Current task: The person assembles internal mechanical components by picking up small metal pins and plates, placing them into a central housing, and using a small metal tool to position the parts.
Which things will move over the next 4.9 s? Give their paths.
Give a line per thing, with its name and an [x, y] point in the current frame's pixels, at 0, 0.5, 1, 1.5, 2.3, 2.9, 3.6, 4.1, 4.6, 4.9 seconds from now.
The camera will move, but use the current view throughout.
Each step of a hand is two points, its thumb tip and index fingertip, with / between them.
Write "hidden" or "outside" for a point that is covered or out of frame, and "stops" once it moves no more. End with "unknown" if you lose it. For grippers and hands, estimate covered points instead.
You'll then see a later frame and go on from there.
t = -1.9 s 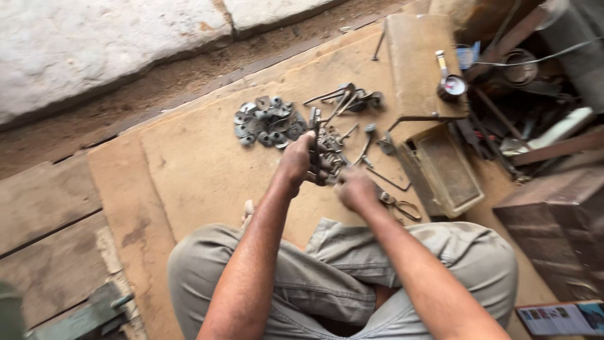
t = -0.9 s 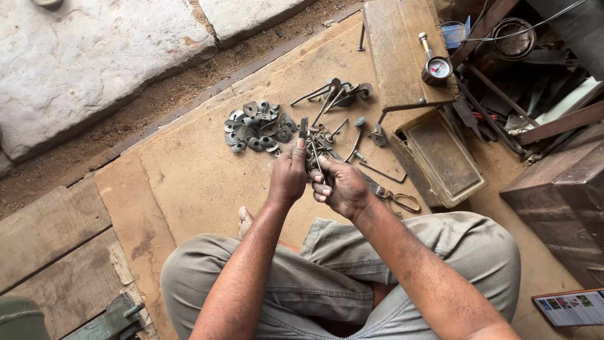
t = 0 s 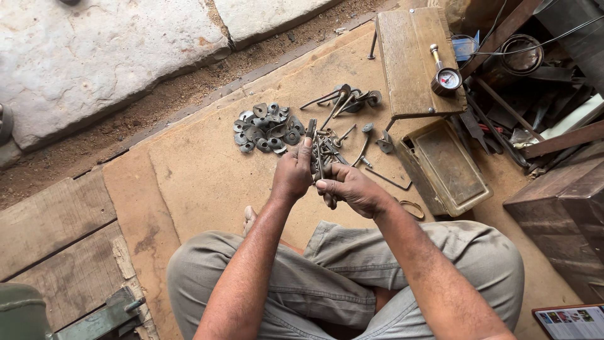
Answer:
dark metal pliers: [310, 138] [311, 142] [318, 152] [310, 146] [310, 148] [313, 150] [313, 145] stops
small open-ended wrench: [320, 163] [320, 165] [334, 164] [338, 164] [330, 163] [341, 161] [335, 156] [325, 159] [319, 167] [320, 165]
left hand: [308, 141]/[312, 163] [310, 143]/[312, 168] [317, 153]/[315, 181] [307, 146]/[312, 171] [310, 148]/[304, 162] [316, 153]/[305, 164] [315, 148]/[305, 159] stops
right hand: [319, 184]/[317, 182] [316, 189]/[317, 187] [332, 176]/[333, 167] [333, 180]/[335, 178] [338, 163]/[319, 172] [350, 155]/[325, 167] [346, 150]/[321, 161] [331, 159]/[321, 170] [311, 185]/[312, 182] [309, 190]/[318, 181]

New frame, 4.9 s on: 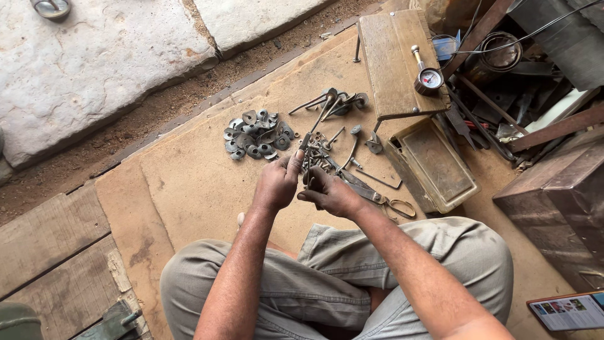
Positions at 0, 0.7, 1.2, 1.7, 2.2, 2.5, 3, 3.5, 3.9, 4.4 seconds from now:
dark metal pliers: [301, 150] [318, 169] [321, 177] [322, 177] [314, 170] [298, 162] [281, 151] [285, 153] [302, 161] [317, 169]
small open-ended wrench: [309, 170] [337, 156] [342, 162] [345, 158] [330, 155] [314, 158] [287, 164] [292, 177] [312, 175] [334, 161]
left hand: [300, 153]/[297, 166] [316, 173]/[307, 197] [321, 179]/[306, 199] [321, 179]/[309, 197] [314, 171]/[304, 188] [296, 163]/[296, 182] [279, 154]/[285, 174] [283, 155]/[285, 185] [301, 162]/[300, 190] [316, 172]/[307, 199]
right hand: [298, 195]/[307, 186] [345, 148]/[342, 147] [352, 147]/[349, 147] [356, 138]/[355, 138] [341, 133]/[341, 130] [302, 171]/[303, 164] [292, 181]/[296, 184] [290, 200]/[293, 200] [312, 187]/[312, 176] [343, 153]/[341, 149]

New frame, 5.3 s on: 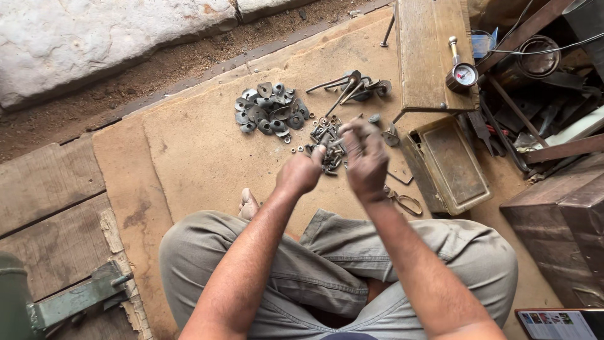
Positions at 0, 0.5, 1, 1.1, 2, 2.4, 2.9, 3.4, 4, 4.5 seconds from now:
dark metal pliers: [321, 146] [301, 125] [304, 122] [310, 123] [318, 130] [315, 129] [304, 124] [313, 131] stops
small open-ended wrench: [342, 140] [313, 141] [312, 147] [315, 149] [324, 157] [327, 160] [322, 159] [334, 147] [332, 147] [330, 150]
small bolt with nut: hidden [308, 120] [312, 118] [318, 118] hidden hidden [312, 118] [321, 129] hidden hidden
left hand: [322, 148]/[313, 172] [300, 129]/[303, 157] [304, 125]/[306, 155] [307, 126]/[309, 156] [315, 132]/[314, 162] [313, 131]/[312, 162] [303, 127]/[306, 154] [311, 136]/[305, 155] [317, 137]/[307, 157] [314, 134]/[305, 155]
right hand: [347, 135]/[350, 128] [314, 165]/[317, 160] [313, 176]/[311, 174] [313, 175]/[311, 171] [325, 174]/[317, 165] [329, 179]/[315, 166] [327, 168]/[320, 169] [338, 156]/[337, 148] [336, 154]/[335, 150] [334, 155]/[323, 165]

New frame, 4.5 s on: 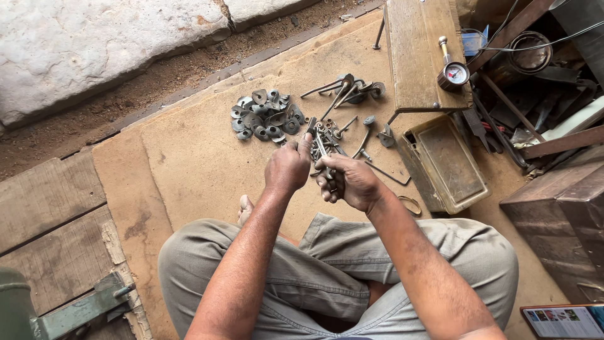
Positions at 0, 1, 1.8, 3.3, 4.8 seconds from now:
dark metal pliers: [310, 132] [321, 141] [310, 134] [309, 130] [329, 158]
small open-ended wrench: [323, 151] [324, 158] [343, 152] [324, 159] [346, 151]
left hand: [306, 136]/[299, 157] [320, 144]/[312, 167] [307, 137]/[310, 164] [308, 132]/[309, 161] [327, 157]/[317, 187]
right hand: [327, 156]/[317, 166] [313, 177]/[321, 172] [328, 171]/[335, 167] [328, 147]/[318, 159] [352, 148]/[349, 144]

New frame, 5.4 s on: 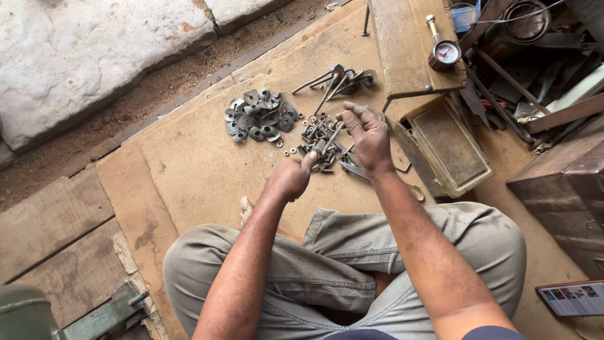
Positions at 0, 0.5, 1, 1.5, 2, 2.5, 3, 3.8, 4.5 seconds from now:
dark metal pliers: [315, 151] [286, 133] [288, 130] [304, 135] [301, 136] [288, 129] [289, 132] [302, 138] [302, 151]
small open-ended wrench: [334, 135] [294, 141] [295, 155] [310, 157] [310, 158] [330, 118] [319, 146] [332, 131] [348, 127]
small bolt with nut: hidden hidden hidden hidden hidden hidden hidden [310, 128] [319, 144]
left hand: [313, 153]/[304, 177] [284, 134]/[288, 160] [286, 133]/[290, 159] [301, 140]/[298, 168] [299, 139]/[302, 168] [286, 134]/[290, 160] [288, 135]/[286, 154] [300, 140]/[302, 169] [305, 163]/[311, 168]
right hand: [345, 114]/[344, 103] [300, 153]/[298, 147] [297, 176]/[296, 172] [303, 180]/[303, 166] [306, 175]/[306, 169] [328, 142]/[326, 148] [318, 151]/[319, 149] [332, 143]/[327, 145] [328, 138]/[326, 139]

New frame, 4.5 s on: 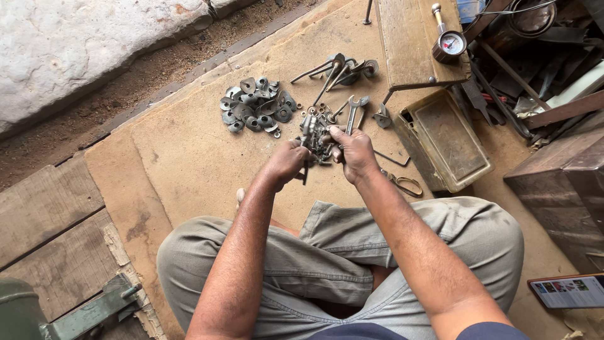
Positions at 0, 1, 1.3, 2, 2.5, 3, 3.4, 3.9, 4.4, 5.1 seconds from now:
dark metal pliers: [305, 142] [293, 127] [296, 128] [294, 127] [290, 126] [285, 124] [290, 128] [301, 137] [308, 142] [308, 142]
small open-ended wrench: [352, 118] [338, 122] [334, 125] [335, 123] [328, 124] [329, 124] [344, 116] [350, 114] [343, 122] [338, 125]
small bolt with nut: [323, 135] [313, 137] [310, 143] [311, 138] [308, 141] [308, 141] [323, 131] [325, 125] [319, 133] [315, 134]
left hand: [308, 154]/[313, 160] [305, 136]/[304, 140] [310, 141]/[307, 143] [301, 137]/[302, 137] [302, 135]/[302, 137] [297, 133]/[297, 136] [298, 134]/[299, 136] [306, 150]/[309, 151] [309, 159]/[307, 161] [308, 156]/[307, 155]
right hand: [332, 129]/[330, 130] [322, 135]/[321, 137] [318, 138]/[316, 138] [319, 136]/[317, 138] [313, 140]/[312, 141] [313, 140]/[314, 140] [326, 129]/[326, 133] [331, 125]/[330, 129] [325, 133]/[325, 135] [321, 135]/[323, 138]

